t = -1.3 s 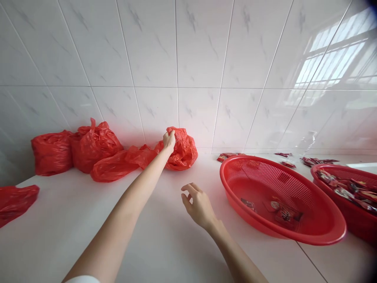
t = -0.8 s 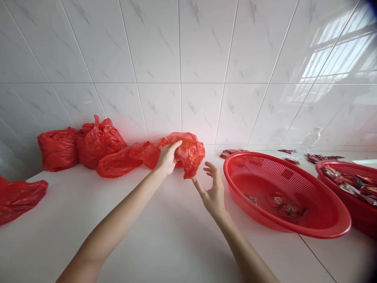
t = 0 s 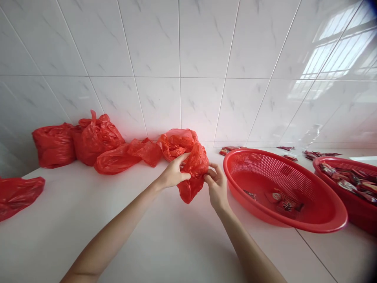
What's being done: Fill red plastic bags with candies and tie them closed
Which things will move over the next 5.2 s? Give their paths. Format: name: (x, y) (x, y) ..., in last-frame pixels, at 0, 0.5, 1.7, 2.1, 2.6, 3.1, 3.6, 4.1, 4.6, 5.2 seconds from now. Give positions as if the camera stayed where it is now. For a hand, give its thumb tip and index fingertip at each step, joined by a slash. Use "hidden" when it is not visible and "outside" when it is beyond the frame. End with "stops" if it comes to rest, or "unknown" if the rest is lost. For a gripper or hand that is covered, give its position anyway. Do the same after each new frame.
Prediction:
thin red plastic bag: (193, 173) (190, 174) (183, 178) (182, 181) (178, 184) (184, 187) (183, 190) (181, 188) (185, 185) (187, 185)
left hand: (190, 175)/(196, 154) (173, 171)/(175, 154) (157, 181)/(172, 167) (165, 186)/(177, 164) (156, 185)/(166, 170) (176, 190)/(177, 191) (162, 198)/(164, 196) (172, 186)/(173, 195) (166, 192)/(161, 194) (176, 186)/(166, 195)
right hand: (205, 176)/(205, 165) (217, 169)/(221, 164) (213, 185)/(208, 176) (204, 179)/(199, 170) (193, 190)/(201, 177) (199, 187)/(199, 185) (211, 194)/(208, 191) (197, 181)/(189, 175) (196, 193)/(199, 185) (197, 187)/(202, 193)

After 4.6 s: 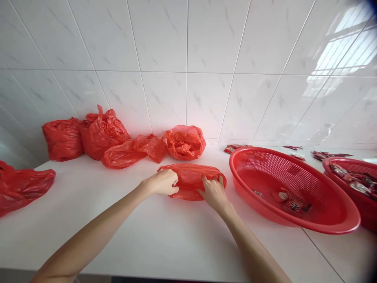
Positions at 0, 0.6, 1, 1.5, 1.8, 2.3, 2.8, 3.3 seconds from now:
left hand: (172, 187)/(167, 189) (181, 182)/(172, 190) (170, 198)/(177, 190) (178, 183)/(176, 188) (171, 193)/(175, 189) (171, 196)/(176, 191) (179, 195)/(181, 182) (184, 186)/(188, 184)
right hand: (201, 189)/(203, 182) (201, 183)/(207, 189) (199, 195)/(208, 193) (205, 185)/(201, 181) (202, 192)/(207, 191) (200, 186)/(200, 185) (243, 166)/(241, 153) (275, 186)/(271, 176)

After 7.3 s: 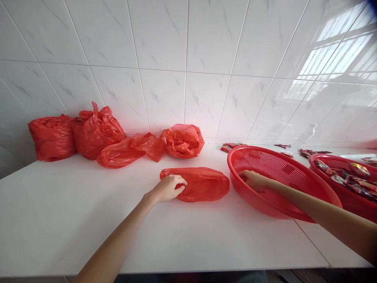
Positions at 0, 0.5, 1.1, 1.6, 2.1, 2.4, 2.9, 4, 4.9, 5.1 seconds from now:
thin red plastic bag: (196, 185) (197, 185) (188, 185) (191, 187) (193, 188) (197, 181) stops
handful of wrapped candies: (249, 182) (233, 167) (196, 179) (196, 184) (198, 183) (200, 181) (199, 178) (200, 184) stops
small gold-wrapped candy: hidden hidden hidden hidden hidden hidden (190, 179) (196, 178) (197, 185) (197, 185)
black, white and red candy packet: hidden hidden hidden hidden (209, 184) (203, 182) (200, 180) hidden hidden hidden
left hand: (184, 187)/(189, 188) (185, 191)/(190, 189) (178, 203)/(179, 202) (181, 193)/(182, 193) (186, 190)/(190, 189) (188, 181)/(190, 184) (189, 175)/(190, 171) (197, 182)/(196, 175) (196, 180)/(193, 191) (197, 180)/(193, 191)
right hand: (243, 188)/(242, 186) (225, 172)/(222, 167) (191, 176)/(198, 172) (199, 173)/(199, 169) (205, 173)/(202, 175) (206, 183)/(203, 175) (201, 178)/(199, 177) (200, 181)/(198, 183) (200, 182)/(202, 191) (201, 181)/(202, 190)

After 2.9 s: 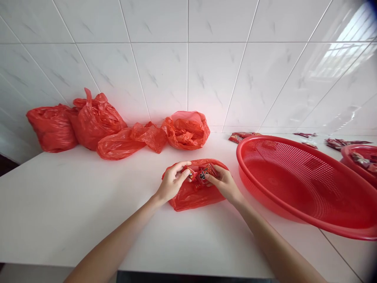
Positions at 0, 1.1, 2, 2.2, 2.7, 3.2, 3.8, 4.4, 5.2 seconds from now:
handful of wrapped candies: (201, 175) (202, 183) (202, 183) (202, 183) (202, 183) (202, 183) (204, 175) (202, 178) (198, 176)
small gold-wrapped candy: (191, 175) (198, 174) (199, 182) (199, 182) (198, 179) (196, 175) (193, 179) hidden hidden
left hand: (190, 171)/(192, 165) (199, 179)/(198, 171) (198, 177)/(194, 189) (198, 177)/(194, 188) (194, 173)/(189, 186) (195, 172)/(197, 175) (189, 176)/(194, 176) (193, 181)/(197, 173) (196, 173)/(194, 183)
right hand: (204, 174)/(202, 172) (202, 178)/(200, 180) (202, 180)/(204, 189) (202, 179)/(204, 188) (203, 181)/(206, 190) (205, 176)/(202, 184) (212, 180)/(208, 166) (211, 183)/(204, 175) (206, 176)/(203, 167)

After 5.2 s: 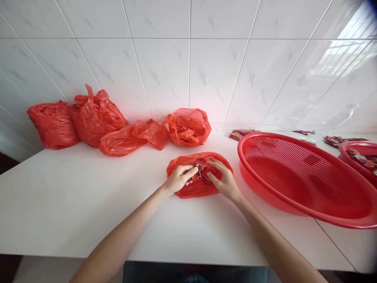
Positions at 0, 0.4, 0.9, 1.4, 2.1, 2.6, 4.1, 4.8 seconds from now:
handful of wrapped candies: (200, 171) (202, 163) stops
black, white and red candy packet: (199, 170) (205, 173) (207, 173) (210, 171) (211, 175) (210, 175) (221, 167) (218, 168)
left hand: (199, 168)/(197, 178) (205, 177)/(202, 184) (208, 181)/(200, 190) (199, 175)/(200, 176) (199, 169)/(204, 177) (207, 177)/(206, 187) (201, 168)/(201, 161) (202, 171)/(201, 166)
right hand: (208, 172)/(205, 163) (211, 168)/(210, 174) (214, 167)/(214, 176) (217, 163)/(218, 175) (216, 165)/(220, 176) (214, 166)/(217, 177) (225, 158)/(226, 165) (209, 173)/(214, 171)

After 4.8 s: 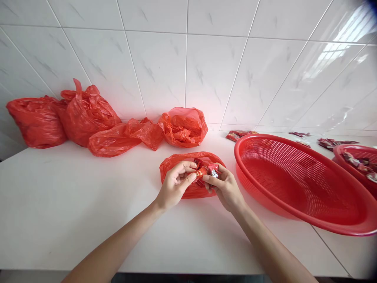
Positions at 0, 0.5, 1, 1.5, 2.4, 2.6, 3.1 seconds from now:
left hand: (197, 175)/(196, 168) (199, 178)/(200, 173) (200, 179)/(202, 189) (200, 178)/(202, 183) (199, 179)/(200, 172) stops
right hand: (204, 177)/(209, 174) (208, 182)/(214, 176) (212, 176)/(217, 172) (211, 176)/(215, 171) (210, 177)/(214, 172) (209, 178)/(215, 173) (208, 179)/(211, 172)

